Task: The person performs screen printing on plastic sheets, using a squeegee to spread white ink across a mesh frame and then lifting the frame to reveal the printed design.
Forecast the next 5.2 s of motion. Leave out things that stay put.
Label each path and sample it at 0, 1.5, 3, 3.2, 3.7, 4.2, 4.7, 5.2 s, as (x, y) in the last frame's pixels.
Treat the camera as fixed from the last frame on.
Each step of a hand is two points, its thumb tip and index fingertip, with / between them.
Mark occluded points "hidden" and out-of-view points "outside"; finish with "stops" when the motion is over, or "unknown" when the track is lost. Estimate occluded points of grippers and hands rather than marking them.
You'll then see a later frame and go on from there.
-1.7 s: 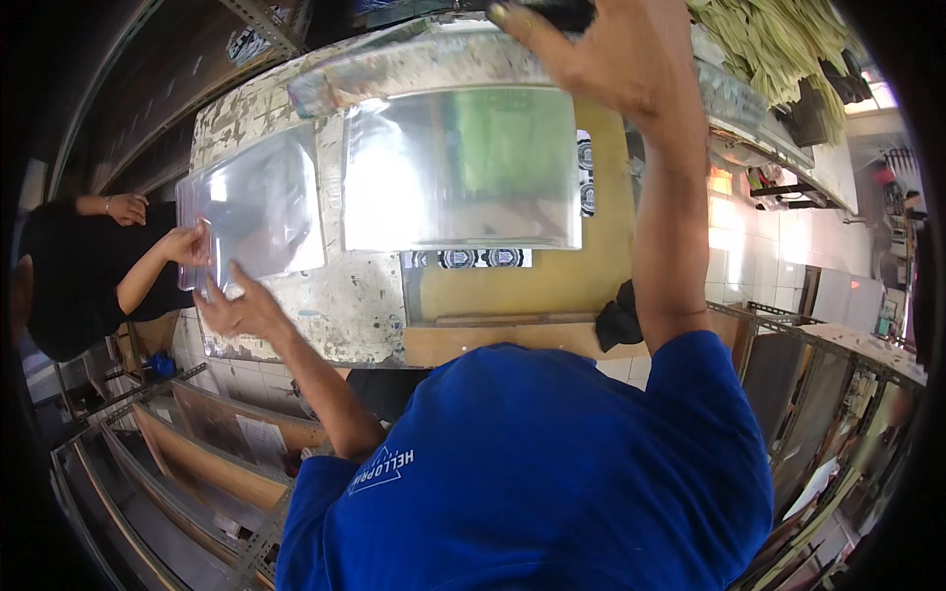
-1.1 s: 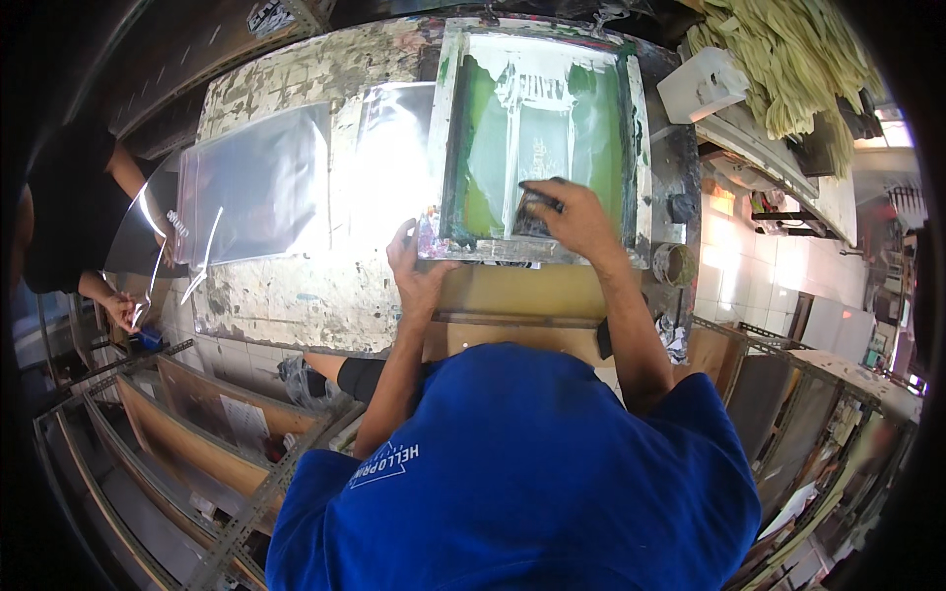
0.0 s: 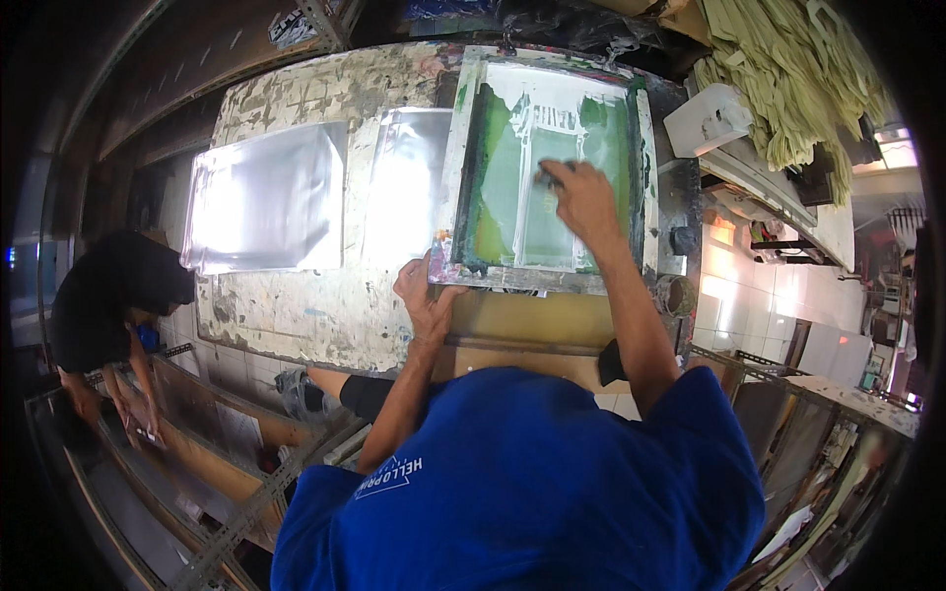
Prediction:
screen printing frame with green mesh: (547, 174) (593, 97) (544, 175) (547, 171) (545, 170) (567, 117) (590, 76) (587, 75)
small black squeegee: (556, 176) (621, 49) (546, 204) (554, 142) (554, 168) (615, 97) (631, 40) (628, 39)
clear plastic sheet: (411, 185) (388, 189) (293, 225) (293, 225) (293, 225) (293, 225) hidden hidden
clear plastic sheet: hidden (410, 187) (410, 187) (410, 187) (410, 187) (410, 187) (489, 193) (400, 187)
left hand: (465, 288)/(434, 256) (272, 224)/(271, 218) (471, 290)/(434, 253) (474, 291)/(435, 256) (469, 287)/(433, 254) (400, 226)/(370, 212) (412, 225)/(404, 221) (289, 216)/(290, 209)
right hand: (557, 190)/(544, 165) (587, 57)/(617, 23) (547, 225)/(537, 181) (559, 155)/(551, 117) (557, 182)/(548, 156) (581, 109)/(605, 72) (598, 36)/(621, 17) (595, 30)/(618, 13)

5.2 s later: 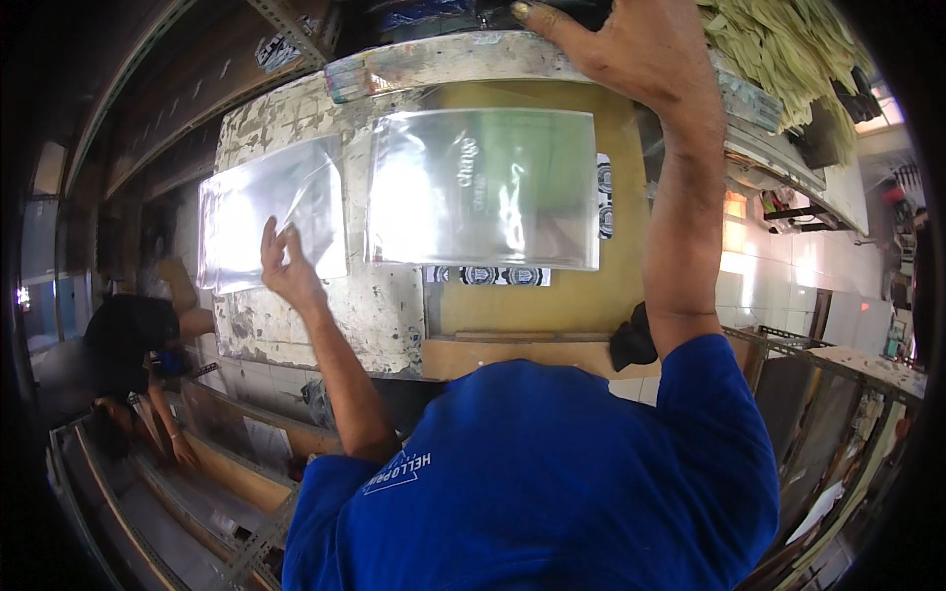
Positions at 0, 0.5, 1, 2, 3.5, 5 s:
screen printing frame with green mesh: (540, 56) (513, 49) (513, 133) (538, 161) (527, 53) (524, 132)
small black squeegee: (573, 13) (577, 6) (575, 142) (545, 125) (585, 11) (564, 167)
clear plastic sheet: (396, 192) (276, 255) (275, 244) (275, 244) (275, 244) hidden
clear plastic sheet: (491, 189) (491, 189) (491, 189) (491, 189) (478, 190) (290, 218)
left hand: (292, 231)/(292, 224) (232, 326)/(225, 328) (400, 224)/(341, 182) (480, 287)/(441, 254) (414, 235)/(413, 236) (459, 240)/(387, 174)
right hand: (535, 11)/outside (524, 10)/outside (555, 149)/(569, 111) (550, 133)/(539, 96) (538, 7)/outside (549, 174)/(559, 140)

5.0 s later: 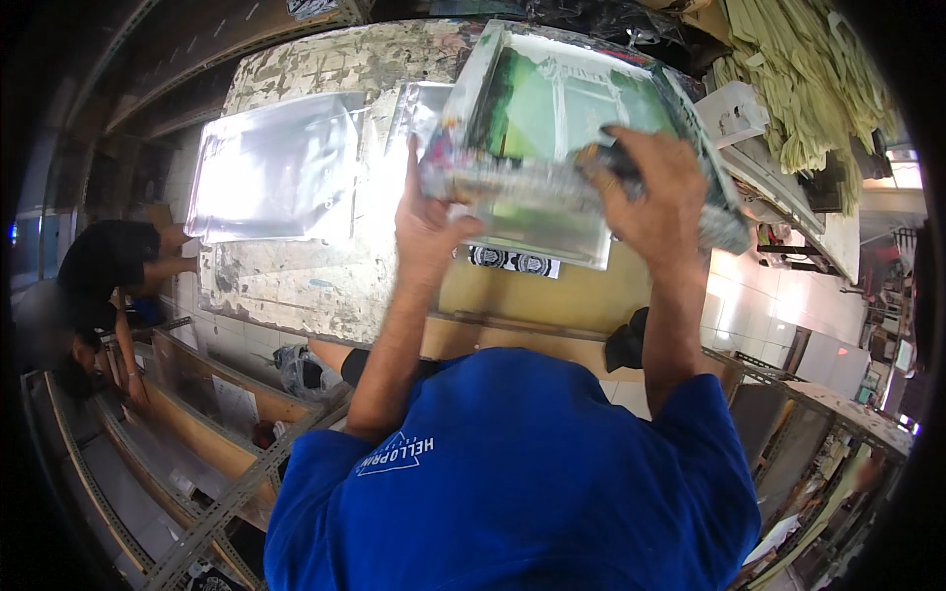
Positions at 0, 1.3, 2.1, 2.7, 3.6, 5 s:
screen printing frame with green mesh: (573, 121) (565, 154) (621, 61) (631, 44) (627, 38) (588, 67)
small black squeegee: (610, 163) (578, 123) (670, 30) hidden hidden (673, 52)
clear plastic sheet: (503, 214) (503, 214) (503, 214) (513, 168) (521, 167) (292, 176)
left hand: (483, 216)/(418, 137) (481, 268)/(447, 228) (419, 195)/(391, 181) (414, 229)/(389, 216) (423, 195)/(419, 190) (252, 207)/(224, 219)
right hand: (593, 167)/(611, 136) (581, 138)/(573, 113) (638, 28)/(661, 13) outside outside (636, 49)/(654, 23)

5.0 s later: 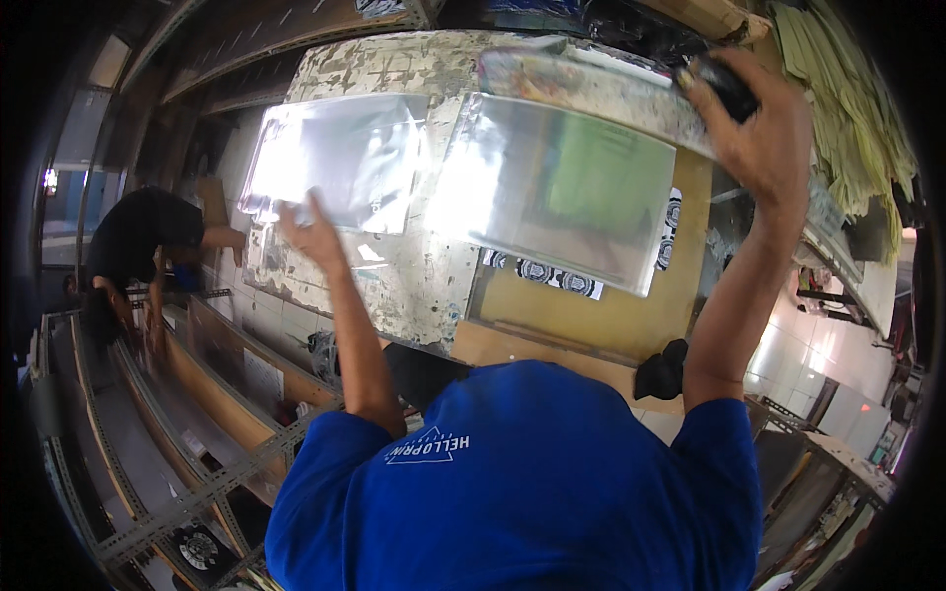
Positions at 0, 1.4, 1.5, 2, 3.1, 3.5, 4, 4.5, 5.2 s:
screen printing frame with green mesh: (643, 96) (616, 177) (616, 175) (642, 146) (674, 78) (674, 73) (665, 68) (640, 72) (614, 178)
small black squeegee: (723, 87) (629, 134) (626, 161) (667, 186) (730, 61) (735, 61) (725, 51) (725, 64) (619, 232)
clear plastic sheet: (556, 189) (556, 189) (556, 189) (556, 189) (558, 188) (563, 182) (355, 154) (345, 224) (365, 236)
left hand: (309, 194)/(280, 202) (528, 282)/(496, 238) (527, 281)/(496, 238) (516, 204)/(475, 164) (468, 232)/(457, 215) (459, 177)/(456, 172) (300, 213)/(300, 210) (270, 240)/(254, 250) (531, 274)/(499, 226)
right hand: (689, 82)/(706, 57) (633, 143)/(629, 120) (628, 175)/(621, 153) (647, 185)/(671, 155) (696, 37)/(701, 13) (697, 39)/(698, 0) (696, 44)/(708, 24) (692, 59)/(706, 32) (613, 237)/(619, 206)

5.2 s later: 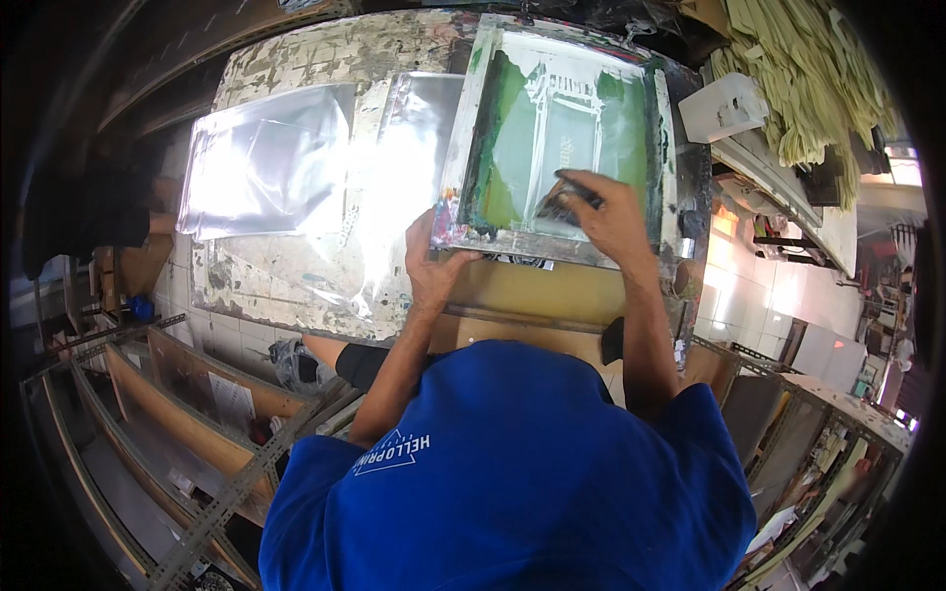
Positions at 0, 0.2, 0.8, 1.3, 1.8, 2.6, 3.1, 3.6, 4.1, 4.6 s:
screen printing frame with green mesh: (556, 145) (557, 144) (558, 142) (564, 144) (623, 57) (649, 35) (657, 31) (642, 32) (624, 31) (619, 27)
small black squeegee: (566, 199) (552, 214) (573, 88) (571, 202) (634, 8) hidden hidden hidden hidden hidden
clear plastic sheet: (414, 152) (414, 152) (414, 152) (414, 152) (414, 152) (496, 162) stops
left hand: (479, 253)/(440, 208) (478, 257)/(439, 219) (477, 257)/(440, 220) (461, 247)/(431, 215) (432, 183)/(415, 152) (462, 249)/(456, 222) (459, 249)/(454, 224) (459, 250)/(455, 225) (454, 239)/(446, 218) (398, 223)/(382, 221)
right hand: (561, 205)/(564, 173) (550, 230)/(544, 186) (577, 99)/(571, 71) (562, 218)/(564, 185) (609, 5)/outside outside outside outside outside outside

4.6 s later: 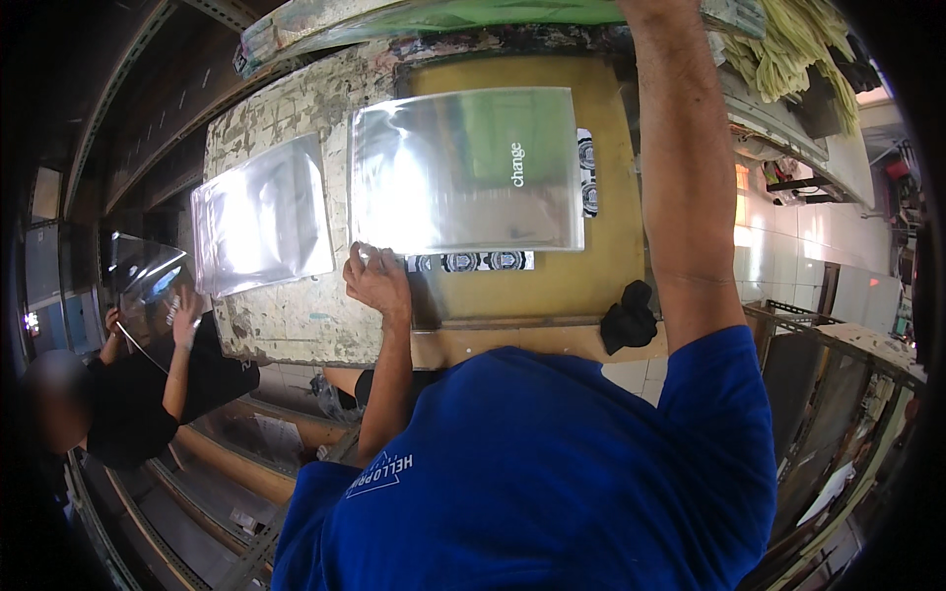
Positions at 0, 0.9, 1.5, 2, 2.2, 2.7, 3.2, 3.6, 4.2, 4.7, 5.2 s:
screen printing frame with green mesh: (488, 13) (493, 7) (472, 21) (486, 119) (506, 140) (515, 141) (515, 140) (513, 141) (479, 43) (485, 7) (491, 12)
small black squeegee: hidden hidden hidden (515, 130) (518, 178) (517, 194) (520, 67) (520, 164) outside hidden hidden
clear plastic sheet: (466, 171) (278, 214) (270, 260) (272, 249) stops
clear plastic sheet: hidden (373, 185) (373, 185) (373, 185) (373, 185) (373, 185) (373, 185) (373, 185) (373, 185) (468, 170) (478, 166)
left hand: (387, 251)/(373, 251) (255, 274)/(256, 268) (220, 343)/(228, 346) (394, 207)/(362, 173) (447, 251)/(409, 222) (466, 269)/(419, 240) (468, 271)/(420, 238) (459, 270)/(416, 244) (375, 229)/(354, 224) (384, 243)/(377, 242) (334, 198)/(327, 189)
right hand: outside outside outside (489, 142)/(503, 97) (508, 187)/(512, 152) (527, 210)/(505, 167) (526, 81)/(511, 56) (528, 175)/(515, 154) outside outside outside

